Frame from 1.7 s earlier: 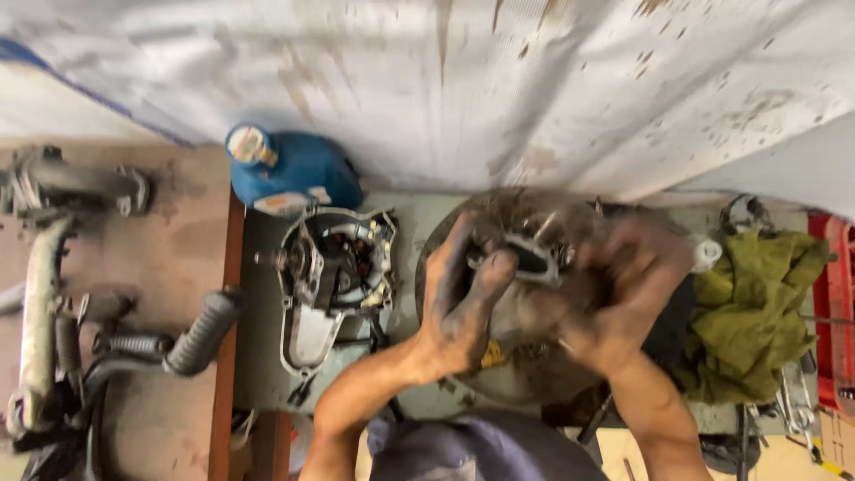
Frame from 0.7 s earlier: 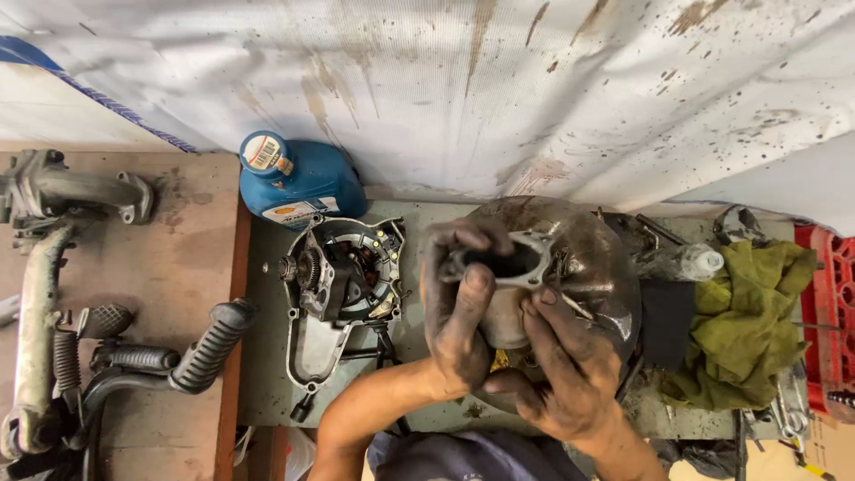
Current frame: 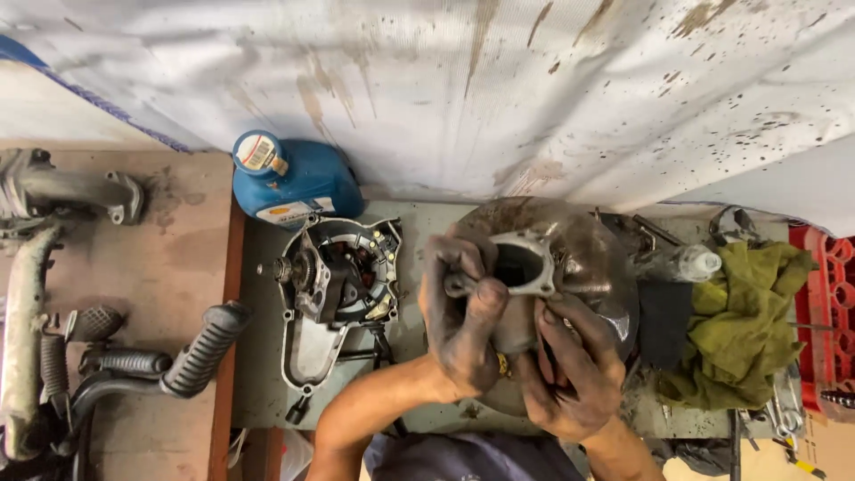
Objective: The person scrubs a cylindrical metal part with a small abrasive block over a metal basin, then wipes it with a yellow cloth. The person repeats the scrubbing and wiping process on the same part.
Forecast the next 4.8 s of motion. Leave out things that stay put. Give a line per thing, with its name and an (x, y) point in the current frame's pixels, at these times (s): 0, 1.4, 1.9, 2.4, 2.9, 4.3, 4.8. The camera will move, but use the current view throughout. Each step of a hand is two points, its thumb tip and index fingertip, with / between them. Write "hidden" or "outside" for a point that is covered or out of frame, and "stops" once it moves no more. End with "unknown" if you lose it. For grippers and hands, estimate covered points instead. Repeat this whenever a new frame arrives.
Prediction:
cylindrical metal housing with flange: (513, 294) (496, 279) (490, 290) (502, 299) (496, 296) (500, 297) (516, 310)
small tan abrasive pad: hidden hidden hidden hidden hidden (547, 310) (554, 280)
left hand: (492, 287)/(477, 271) (508, 289)/(475, 288) (488, 306)/(461, 299) (501, 317)/(475, 307) (498, 314)/(469, 309) (449, 269)/(470, 235) (509, 278)/(503, 236)
right hand: (519, 347)/(542, 317) (527, 347)/(521, 309) (519, 368)/(508, 327) (521, 367)/(517, 330) (511, 376)/(502, 328) (532, 371)/(541, 334) (540, 340)/(541, 304)

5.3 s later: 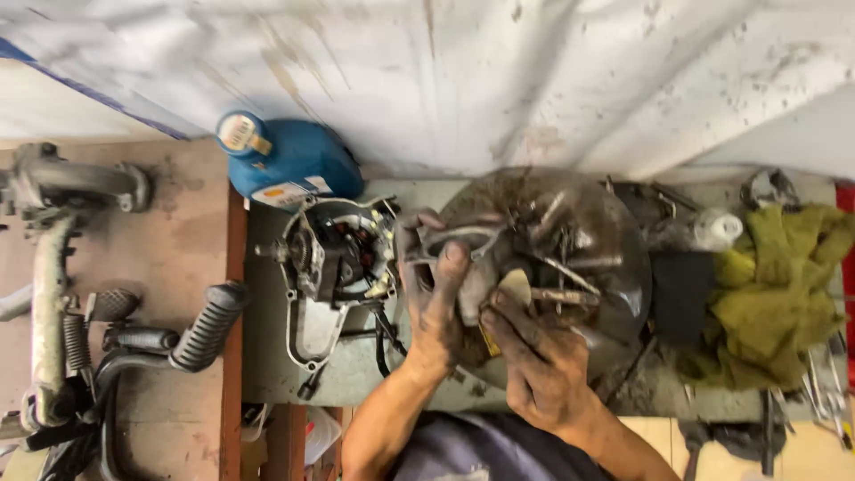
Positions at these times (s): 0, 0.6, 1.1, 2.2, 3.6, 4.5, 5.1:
cylindrical metal housing with flange: (476, 275) (469, 276) (461, 268) (448, 277) (480, 290) (465, 277) (469, 279)
small tan abrasive pad: (513, 290) (512, 255) (505, 255) (534, 283) (515, 249) (502, 281) (522, 248)
left hand: (459, 246)/(443, 222) (445, 243)/(458, 238) (455, 270)/(428, 252) (386, 264)/(411, 227) (442, 273)/(476, 231) (414, 258)/(439, 243) (412, 248)/(444, 223)
right hand: (515, 333)/(490, 306) (522, 336)/(488, 300) (507, 319)/(478, 287) (527, 339)/(537, 302) (512, 316)/(517, 271) (500, 356)/(494, 306) (541, 315)/(529, 271)

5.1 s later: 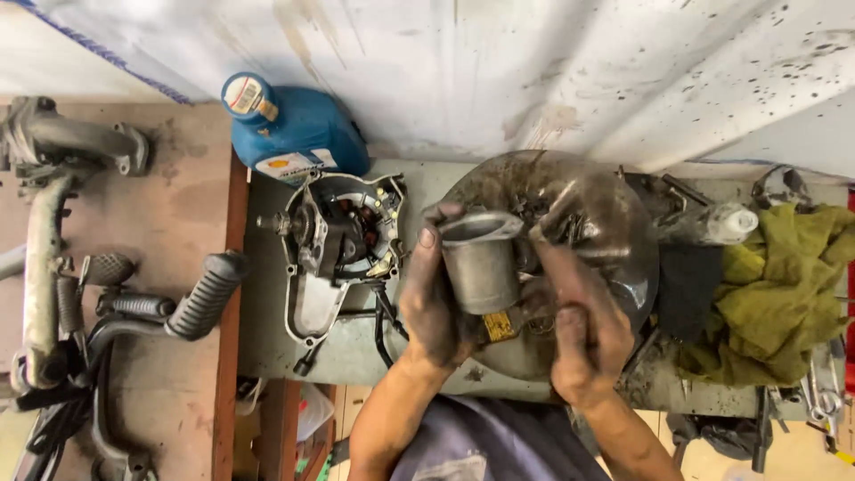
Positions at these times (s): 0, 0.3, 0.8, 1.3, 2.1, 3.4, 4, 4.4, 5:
cylindrical metal housing with flange: (482, 265) (528, 264) (509, 291) (490, 291) (489, 292) (490, 290) (487, 289) (493, 312) (487, 292)
small tan abrasive pad: (540, 235) (594, 225) (550, 235) (552, 279) (526, 291) (500, 321) (538, 281) (522, 326) (500, 323)
left hand: (425, 229)/(460, 205) (497, 302)/(491, 204) (479, 267)/(524, 234) (428, 276)/(511, 245) (469, 261)/(507, 249) (446, 245)/(502, 243) (421, 260)/(500, 241) (439, 243)/(505, 248) (426, 245)/(498, 246)
right hand: (555, 306)/(546, 260) (572, 294)/(582, 245) (548, 287)/(540, 261) (533, 336)/(537, 297) (517, 334)/(521, 313) (518, 339)/(495, 330) (546, 324)/(534, 304) (550, 315)/(534, 295) (539, 356)/(528, 324)

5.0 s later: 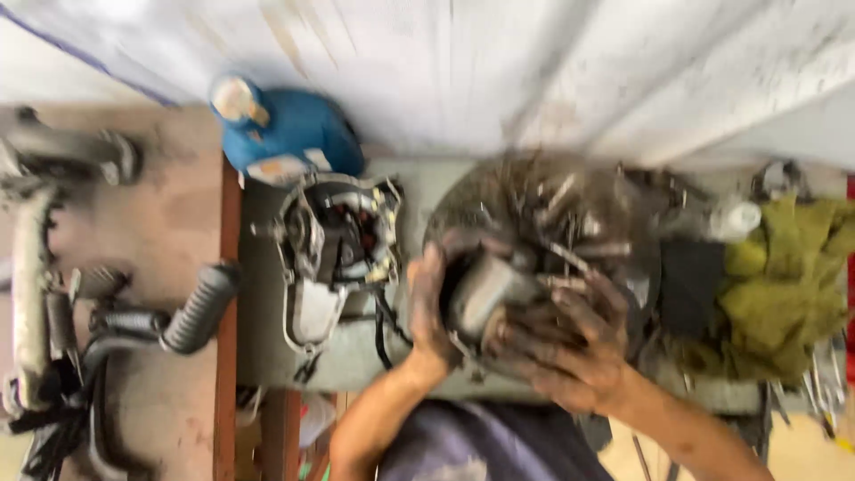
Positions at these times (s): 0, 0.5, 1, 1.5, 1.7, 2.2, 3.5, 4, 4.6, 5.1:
cylindrical metal housing with flange: (489, 297) (502, 303) (499, 300) (523, 331) (526, 310) (492, 286) (492, 293) (504, 291) (497, 289) (490, 290)
small tan abrasive pad: (501, 325) (504, 327) (506, 294) (579, 248) (578, 229) (542, 264) (515, 300) (545, 239) (552, 256) (507, 321)
left hand: (425, 251)/(498, 249) (436, 271)/(512, 251) (428, 284)/(498, 251) (493, 421)/(513, 259) (520, 389)/(487, 247) (419, 320)/(496, 226) (433, 284)/(452, 208) (452, 262)/(485, 211) (438, 262)/(489, 221) (424, 266)/(465, 222)
right hand: (542, 358)/(530, 326) (522, 358)/(505, 345) (520, 363)/(503, 323) (508, 332)/(561, 278) (526, 357)/(584, 270) (536, 344)/(512, 280) (549, 342)/(520, 294) (557, 322)/(527, 263) (531, 383)/(525, 271) (531, 416)/(503, 327)

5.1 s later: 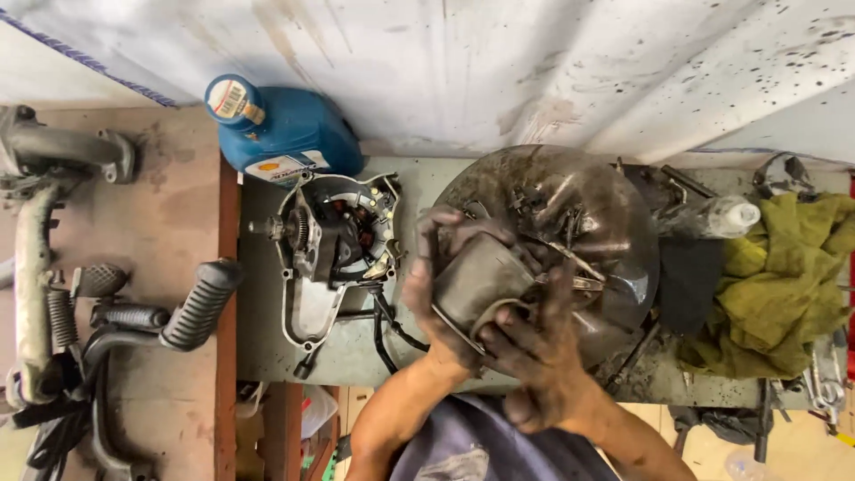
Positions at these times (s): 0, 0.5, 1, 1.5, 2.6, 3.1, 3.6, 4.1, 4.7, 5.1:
cylindrical metal housing with flange: (481, 287) (501, 310) (507, 306) (494, 289) (499, 305) (503, 291) (519, 334) (479, 308) (476, 294) (501, 281)
small tan abrasive pad: (498, 318) (548, 264) (537, 243) (536, 268) (538, 248) (513, 310) (553, 278) (534, 334) (538, 313) (541, 297)
left hand: (414, 264)/(457, 220) (446, 305)/(474, 240) (456, 301)/(473, 232) (441, 277)/(461, 225) (458, 303)/(475, 242) (453, 287)/(472, 233) (461, 326)/(491, 257) (394, 291)/(464, 243) (408, 288)/(470, 235) (461, 282)/(493, 221)
right hand: (522, 413)/(494, 324) (563, 394)/(514, 301) (561, 381)/(514, 275) (547, 380)/(531, 277) (563, 363)/(533, 265) (543, 406)/(498, 320) (594, 364)/(572, 270) (554, 354)/(541, 332) (538, 344)/(541, 326) (565, 311)/(558, 293)

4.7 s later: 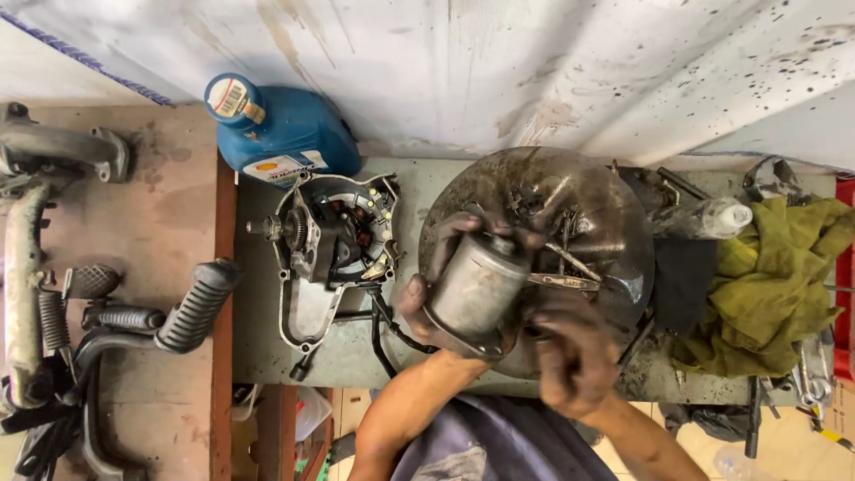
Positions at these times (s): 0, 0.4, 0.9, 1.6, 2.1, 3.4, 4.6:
cylindrical metal housing with flange: (477, 290) (502, 276) (489, 286) (488, 261) (484, 269) (494, 275) (503, 274)
small tan abrasive pad: (538, 309) (541, 293) (534, 289) hidden hidden hidden hidden
left hand: (410, 284)/(472, 230) (463, 277)/(494, 217) (458, 293)/(485, 239) (463, 265)/(466, 238) (444, 265)/(477, 233) (448, 264)/(496, 231) (454, 258)/(498, 221)
right hand: (537, 341)/(540, 322) (565, 307)/(558, 289) (540, 284)/(562, 277) (542, 256)/(560, 274) (529, 262)/(550, 274) (501, 322)/(526, 327) (508, 313)/(538, 314)

